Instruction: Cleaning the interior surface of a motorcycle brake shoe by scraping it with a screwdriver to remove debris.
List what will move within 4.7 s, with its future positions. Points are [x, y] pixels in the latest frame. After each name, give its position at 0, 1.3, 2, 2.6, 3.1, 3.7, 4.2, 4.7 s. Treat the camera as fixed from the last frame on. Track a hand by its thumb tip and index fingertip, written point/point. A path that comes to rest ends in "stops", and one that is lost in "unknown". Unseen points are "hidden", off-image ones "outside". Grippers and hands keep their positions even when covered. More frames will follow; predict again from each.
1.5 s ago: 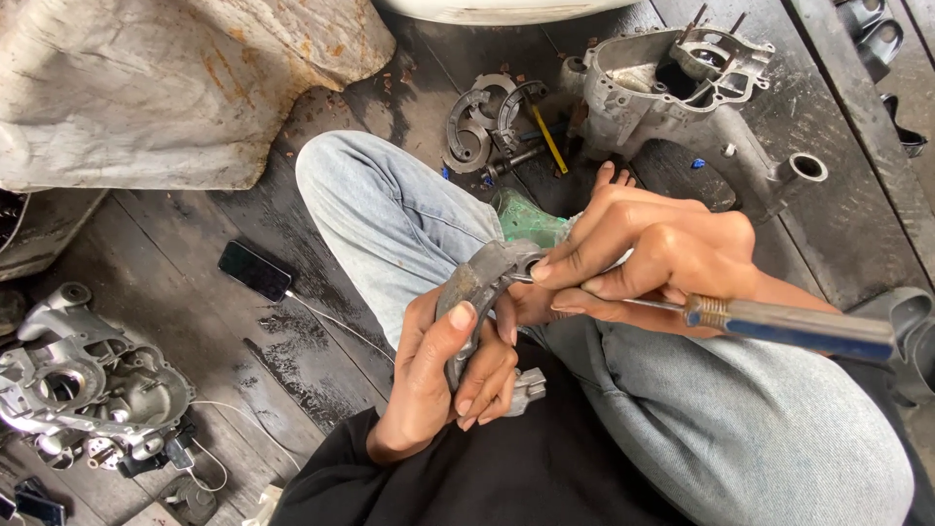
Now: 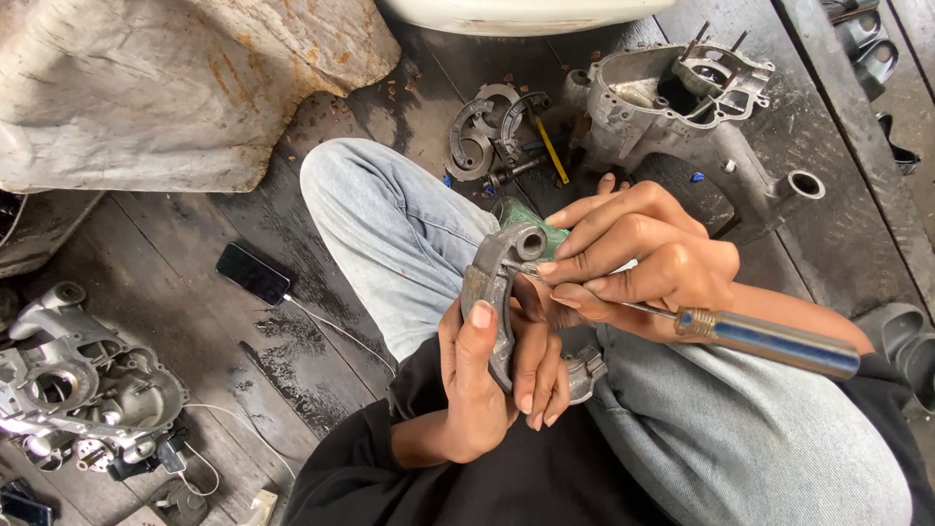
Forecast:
screwdriver with blue and clear handle: [694, 323] [709, 329] [707, 344] [720, 333] [677, 376] [668, 387] [694, 356] [713, 320]
left hand: [477, 301]/[537, 303] [491, 316]/[534, 334] [488, 304]/[538, 334] [492, 312]/[537, 343] [483, 293]/[532, 326] [498, 299]/[537, 299] [507, 306]/[542, 307] [512, 318]/[550, 298]
right hand: [556, 295]/[609, 295] [563, 320]/[627, 316] [561, 323]/[625, 314] [572, 324]/[641, 321] [560, 314]/[607, 320] [552, 315]/[605, 321] [552, 302]/[618, 310] [575, 314]/[645, 308]

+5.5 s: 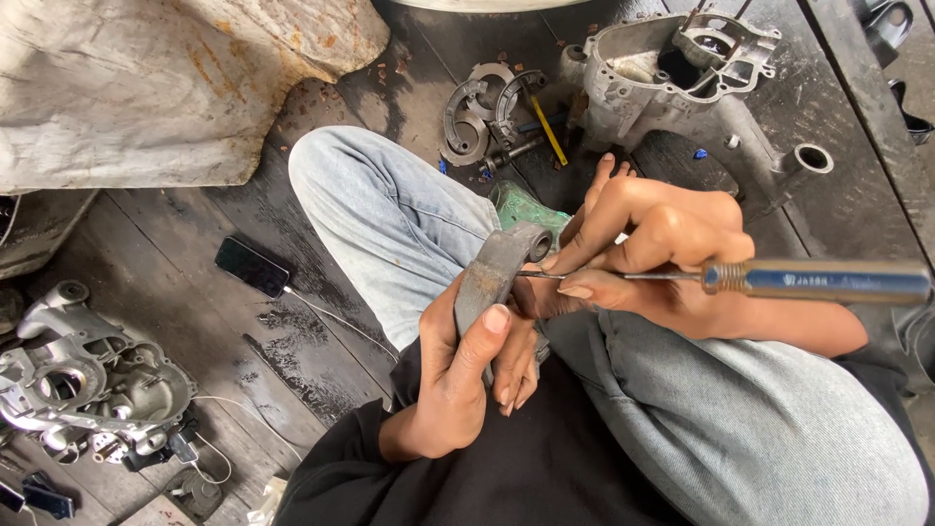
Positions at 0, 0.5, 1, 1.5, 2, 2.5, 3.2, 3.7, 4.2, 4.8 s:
curved grey metal brake shoe: [478, 294] [477, 278] [483, 275] [487, 318] [482, 325] [500, 367] [500, 345] [559, 418] [503, 344] [494, 344]
screwdriver with blue and clear handle: [719, 278] [691, 304] [688, 338] [719, 362] [734, 351] [877, 161] [871, 122] [873, 111] [842, 138] [789, 227]
left hand: [497, 306]/[543, 270] [494, 286]/[523, 284] [488, 277]/[518, 311] [490, 276]/[526, 329] [490, 279]/[517, 342] [500, 322]/[547, 378] [489, 301]/[542, 345] [512, 385]/[570, 396] [479, 300]/[543, 332] [472, 300]/[534, 337]
right hand: [574, 297]/[631, 287] [561, 290]/[596, 285] [563, 309]/[614, 299] [573, 335]/[617, 311] [582, 322]/[627, 308] [803, 212]/[788, 183] [798, 145]/[795, 158] [794, 138]/[790, 152] [772, 163]/[737, 168] [656, 276]/[679, 238]

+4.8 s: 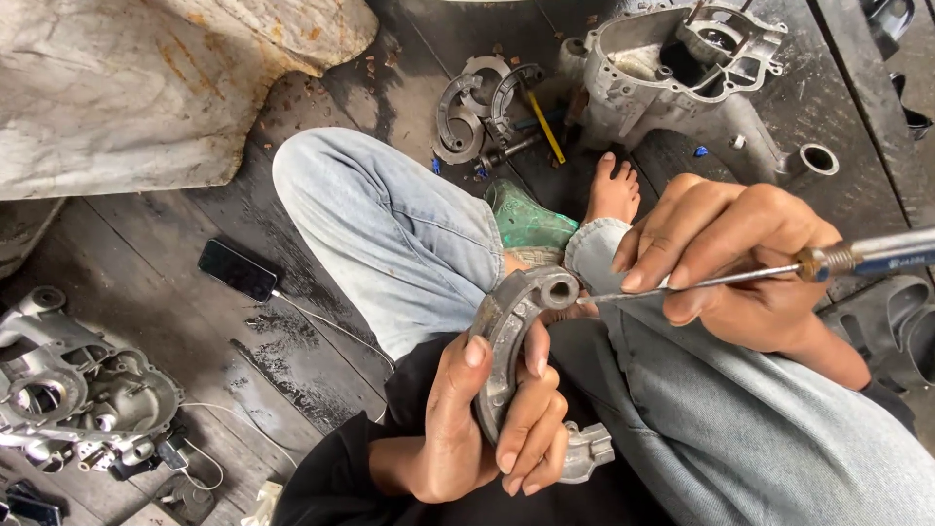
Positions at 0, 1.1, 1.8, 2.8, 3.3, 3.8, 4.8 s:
curved grey metal brake shoe: [495, 377] [485, 384] [489, 386] [489, 382] [487, 376] [474, 381] [474, 359]
screwdriver with blue and clear handle: [812, 264] [750, 390] [737, 390] [730, 389] [691, 401] [699, 376] [644, 395]
left hand: [471, 331]/[537, 368] [473, 344]/[530, 387] [484, 352]/[536, 383] [482, 344]/[534, 388] [480, 335]/[534, 372] [457, 326]/[514, 372] [418, 312]/[538, 372]
right hand: [667, 308]/[692, 270] [608, 368]/[633, 356] [597, 373]/[628, 362] [600, 373]/[614, 355] [569, 363]/[587, 355] [568, 339]/[616, 337] [496, 324]/[556, 338]

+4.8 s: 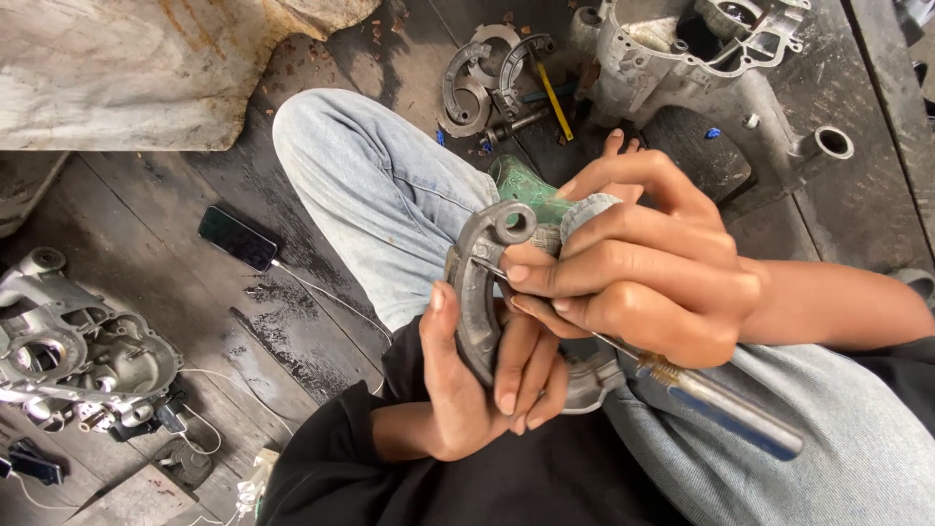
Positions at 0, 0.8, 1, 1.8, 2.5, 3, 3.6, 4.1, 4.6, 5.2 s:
curved grey metal brake shoe: [478, 329] [474, 339] [474, 329] [474, 327] [481, 301] [475, 307] [481, 325] [467, 338] [461, 328] [468, 327]
screwdriver with blue and clear handle: [654, 368] [655, 377] [651, 372] [638, 395] [642, 370] [633, 375] [637, 387] [644, 379] [635, 372] [634, 383]
left hand: [422, 280]/[543, 344] [419, 279]/[537, 305] [418, 269]/[557, 295] [404, 305]/[537, 312] [425, 313]/[516, 250] [407, 305]/[508, 376] [414, 307]/[503, 396] [414, 297]/[530, 290] [409, 274]/[486, 227] [440, 260]/[507, 220]
right hand: [502, 291]/[564, 308] [530, 336]/[576, 345] [504, 296]/[566, 327] [507, 346]/[567, 360] [518, 282]/[579, 317] [507, 294]/[570, 319] [510, 318]/[567, 333] [515, 335]/[585, 350] [496, 318]/[578, 339] [496, 320]/[561, 346]

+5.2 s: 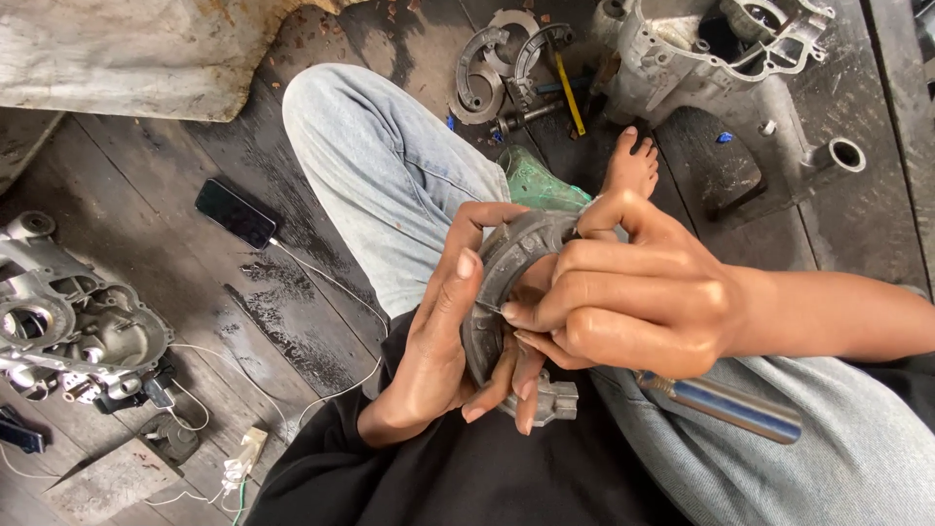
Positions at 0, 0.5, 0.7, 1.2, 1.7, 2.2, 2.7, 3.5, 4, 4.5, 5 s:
curved grey metal brake shoe: [484, 319] [492, 312] [494, 311] [497, 296] [495, 293] [495, 296] [500, 302] [517, 326] [501, 326] [494, 303] [485, 296]
screwdriver with blue and clear handle: [654, 383] [670, 356] [673, 365] [668, 356] [654, 354] [648, 354] [702, 338] [717, 359] [716, 323] [709, 310] [724, 312]
left hand: [461, 248]/[527, 212] [470, 257]/[517, 217] [478, 246]/[522, 211] [476, 242]/[518, 200] [467, 235]/[508, 198] [475, 238]/[511, 203] [489, 263]/[559, 218] [531, 287]/[592, 247] [501, 291]/[587, 237] [488, 248]/[583, 225] [455, 327]/[582, 226]
right hand: [514, 312]/[579, 342] [541, 242]/[608, 298] [528, 300]/[584, 330] [533, 254]/[585, 314] [522, 282]/[581, 313] [525, 285]/[580, 316] [552, 296]/[596, 306] [600, 363]/[588, 336] [589, 345]/[587, 337] [587, 310]/[596, 312] [578, 311]/[609, 301]

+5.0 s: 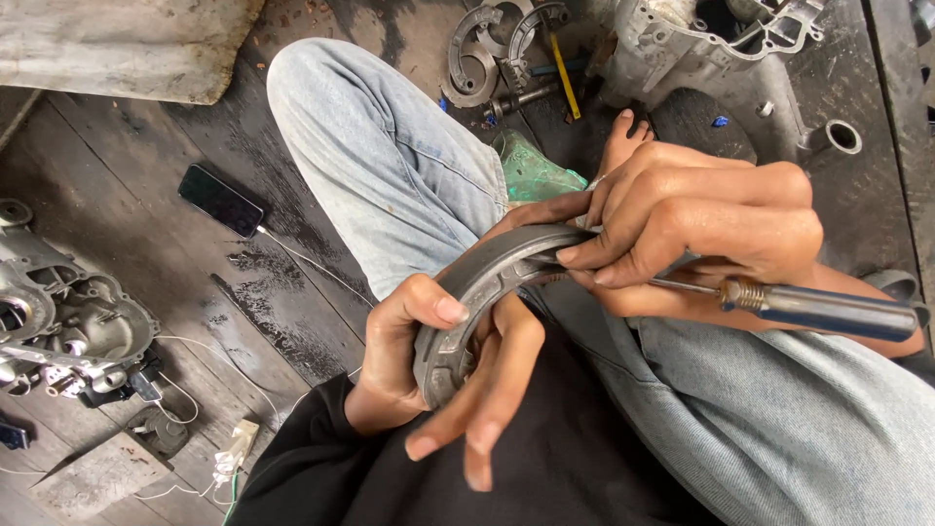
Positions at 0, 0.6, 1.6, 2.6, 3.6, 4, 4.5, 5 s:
curved grey metal brake shoe: [482, 281] [490, 291] [495, 303] [481, 298] [487, 287] [505, 293] [489, 269] [501, 276]
screwdriver with blue and clear handle: [735, 294] [729, 327] [735, 324] [680, 339] [709, 283] [728, 290] [697, 331] [706, 353]
left hand: [452, 313]/[583, 207] [462, 360]/[563, 219] [464, 374]/[548, 256] [459, 353]/[523, 249] [487, 340]/[516, 240] [505, 333]/[541, 280] [462, 330]/[533, 216] [470, 358]/[527, 242]
right hand: [580, 295]/[613, 284] [552, 274]/[623, 312] [581, 313]/[643, 323] [559, 311]/[593, 321] [590, 289]/[628, 287] [601, 285]/[625, 281] [556, 317]/[608, 313] [563, 309]/[610, 323]

